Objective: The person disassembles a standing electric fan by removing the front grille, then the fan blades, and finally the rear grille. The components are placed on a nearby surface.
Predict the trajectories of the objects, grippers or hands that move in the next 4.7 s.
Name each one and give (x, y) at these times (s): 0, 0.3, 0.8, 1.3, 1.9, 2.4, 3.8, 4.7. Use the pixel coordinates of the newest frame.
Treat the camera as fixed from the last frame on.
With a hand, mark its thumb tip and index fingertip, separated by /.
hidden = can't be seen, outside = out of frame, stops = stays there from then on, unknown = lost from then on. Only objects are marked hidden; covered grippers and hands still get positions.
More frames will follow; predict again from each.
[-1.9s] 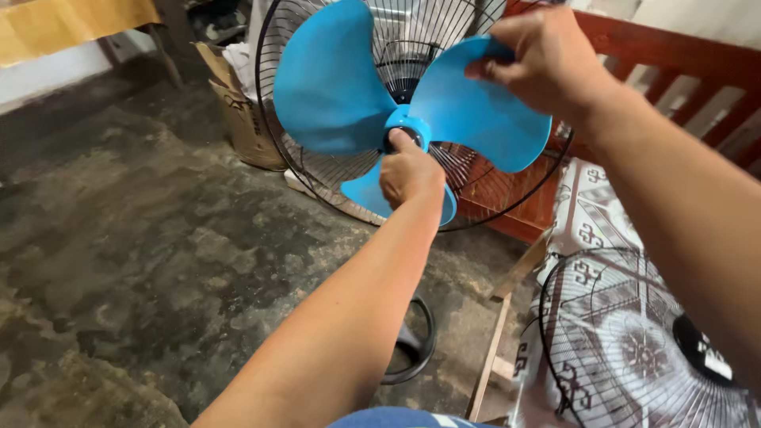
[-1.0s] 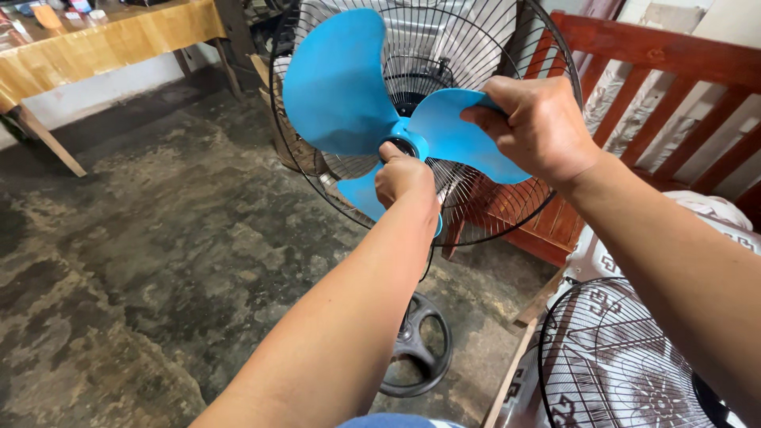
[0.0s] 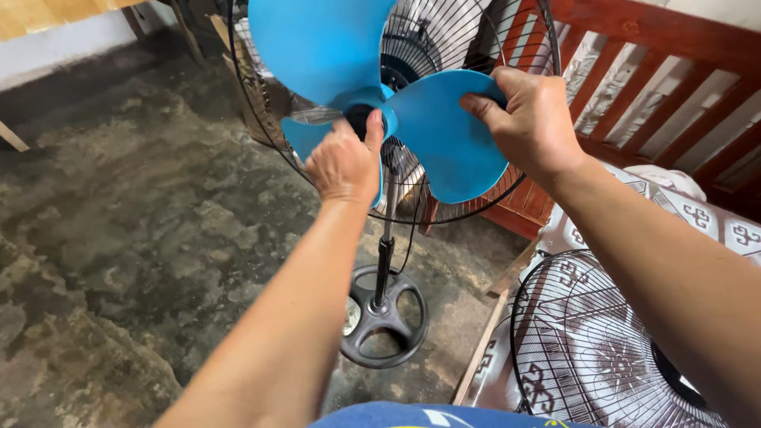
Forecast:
blue three-blade fan propeller: (371, 109) (372, 111) (373, 113) (382, 119) (387, 125) (397, 118) (394, 139) (413, 138)
black blade cap nut: (361, 119) (364, 119) (367, 120) (377, 132) (385, 140) (397, 128) (402, 151) (431, 158)
left hand: (379, 114)/(348, 137) (381, 116)/(346, 139) (382, 117)/(352, 140) (359, 117)/(408, 144) (396, 112)/(414, 160) (415, 159)/(394, 173) (420, 116)/(394, 87) (446, 109)/(438, 114)
right hand: (466, 100)/(486, 107) (465, 93)/(484, 100) (456, 59)/(460, 47) (460, 41)/(460, 30) (457, 100)/(450, 89) (451, 102)/(445, 99) (386, 162)/(423, 172) (432, 135)/(426, 167)

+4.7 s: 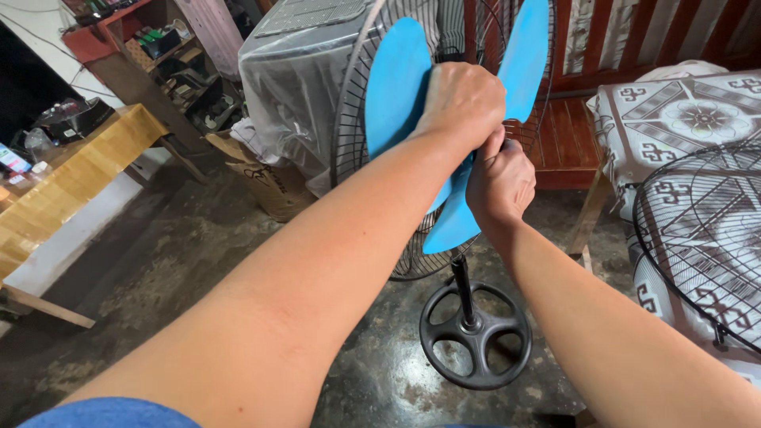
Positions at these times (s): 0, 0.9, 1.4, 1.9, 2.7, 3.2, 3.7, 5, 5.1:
blue three-blade fan propeller: (470, 137) (483, 125) (484, 122) (487, 127) (483, 120) stops
black blade cap nut: (501, 145) (504, 132) (507, 128) (490, 135) (494, 127) (489, 129) stops
left hand: (492, 96)/(484, 104) (502, 93)/(477, 111) (494, 97)/(473, 116) (454, 149)/(452, 93) (455, 166)/(453, 120) (452, 170)/(449, 124) stops
right hand: (496, 123)/(494, 156) (491, 129)/(518, 120) (486, 139)/(510, 112) (493, 118)/(502, 137) (480, 132)/(510, 117) (481, 151)/(507, 112) stops

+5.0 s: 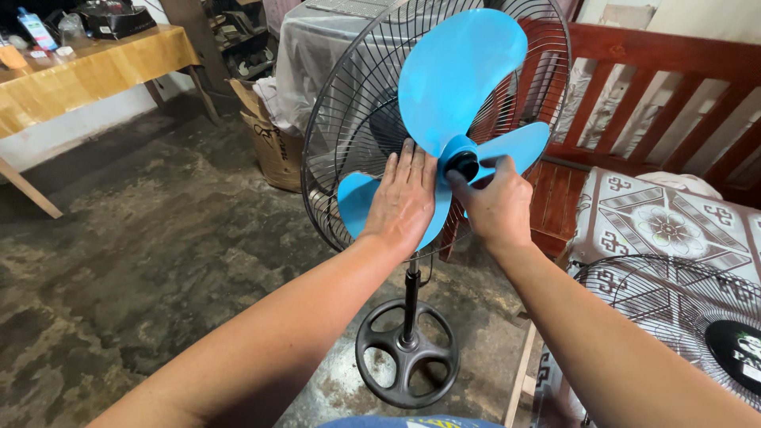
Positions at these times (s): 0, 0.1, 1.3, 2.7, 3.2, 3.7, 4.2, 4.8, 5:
left hand: (421, 190)/(427, 149) (421, 191)/(428, 147) (422, 194)/(427, 148) (423, 193)/(427, 149) (425, 194)/(427, 149) (445, 139)/(474, 92) (438, 174)/(438, 154) (413, 131)/(431, 98) (414, 131)/(431, 94)

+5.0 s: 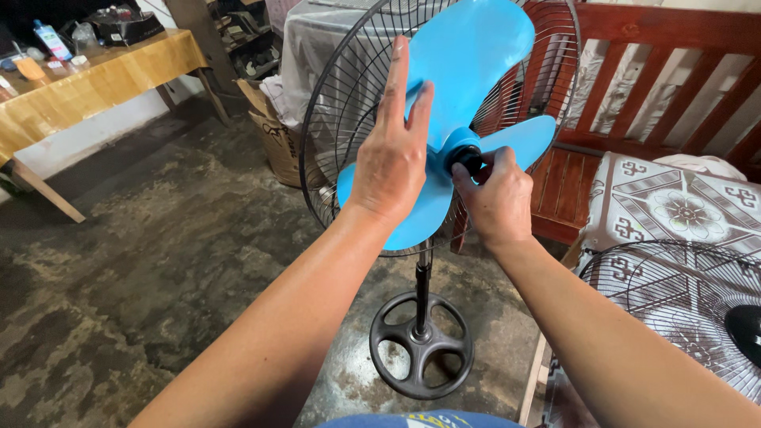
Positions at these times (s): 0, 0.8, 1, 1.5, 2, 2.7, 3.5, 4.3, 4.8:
left hand: (408, 123)/(423, 85) (407, 134)/(426, 87) (413, 140)/(429, 94) (422, 144)/(436, 96) (429, 184)/(434, 130) (423, 204)/(429, 146) (404, 214)/(424, 152) (410, 211)/(424, 147) (410, 210)/(425, 146)
right hand: (454, 170)/(485, 158) (455, 177)/(485, 156) (455, 178)/(475, 148) (453, 181)/(479, 142) (451, 174)/(481, 148) (446, 175)/(485, 151) (442, 165)/(481, 142) (441, 172)/(482, 147) (451, 156)/(466, 178)

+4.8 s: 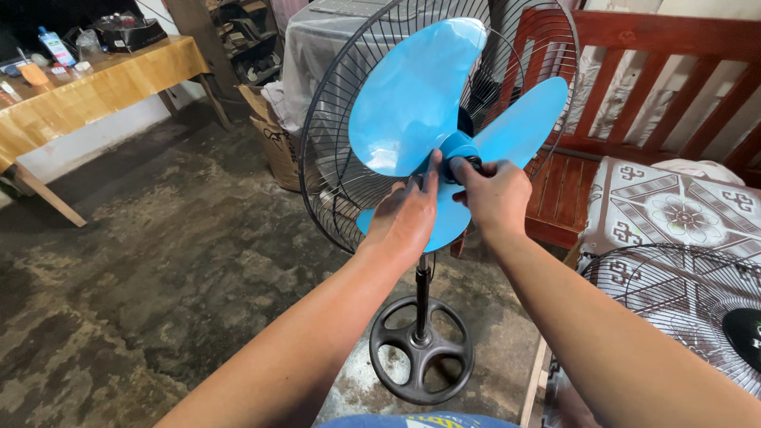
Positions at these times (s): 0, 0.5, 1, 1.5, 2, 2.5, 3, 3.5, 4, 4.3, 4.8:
black blade cap nut: (465, 168) (477, 186) (584, 240) (687, 276) outside (756, 321) (730, 322) stops
left hand: (416, 213)/(431, 150) (423, 210)/(434, 149) (455, 231)/(445, 162) (618, 291)/(633, 237) (631, 348)/(656, 312) (485, 237)/(476, 230) (445, 192)/(442, 158) (410, 99)/(393, 26) (398, 104)/(393, 41) (411, 103)/(395, 40) (415, 102)/(390, 37)
right hand: (457, 160)/(471, 182) (500, 177)/(472, 192) (579, 254)/(577, 236) (664, 304)/(675, 274) (743, 351)/outside (494, 191)/(507, 182) (440, 171)/(481, 144) (433, 183)/(482, 132) (448, 155)/(501, 150) (445, 143)/(463, 170) (446, 147)/(469, 172)

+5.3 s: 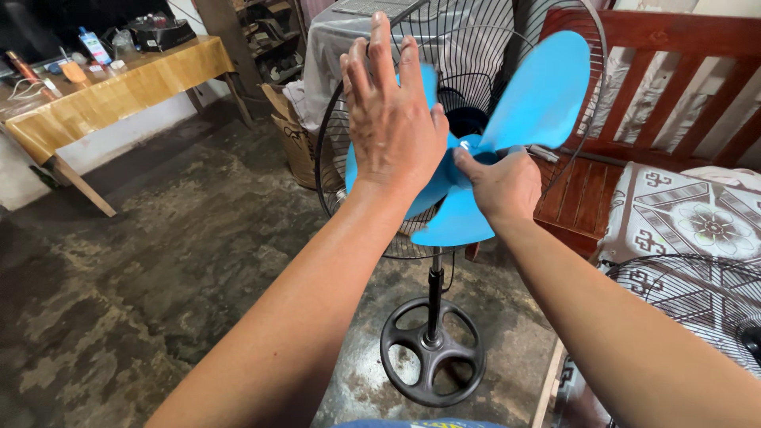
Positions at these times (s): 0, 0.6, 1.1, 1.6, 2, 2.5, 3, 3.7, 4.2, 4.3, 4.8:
blue three-blade fan propeller: (467, 158) (471, 160) (469, 158) (471, 158) (465, 158) (467, 160) (476, 164) (746, 217) outside outside outside
left hand: (433, 103)/(404, 39) (409, 85)/(399, 17) (332, 151)/(340, 79) (328, 201)/(328, 152) (349, 205)/(327, 150) (392, 217)/(389, 153) (395, 220)/(378, 156) (506, 231)/(494, 175) (560, 256)/(549, 199) (559, 259)/(548, 202) (676, 356)/(694, 292)
right hand: (455, 157)/(495, 162) (449, 172)/(497, 157) (457, 154)/(494, 173) (454, 155)/(497, 164) (456, 149)/(481, 172) (448, 157)/(495, 170) (453, 167)/(506, 165) (716, 214)/outside outside outside outside

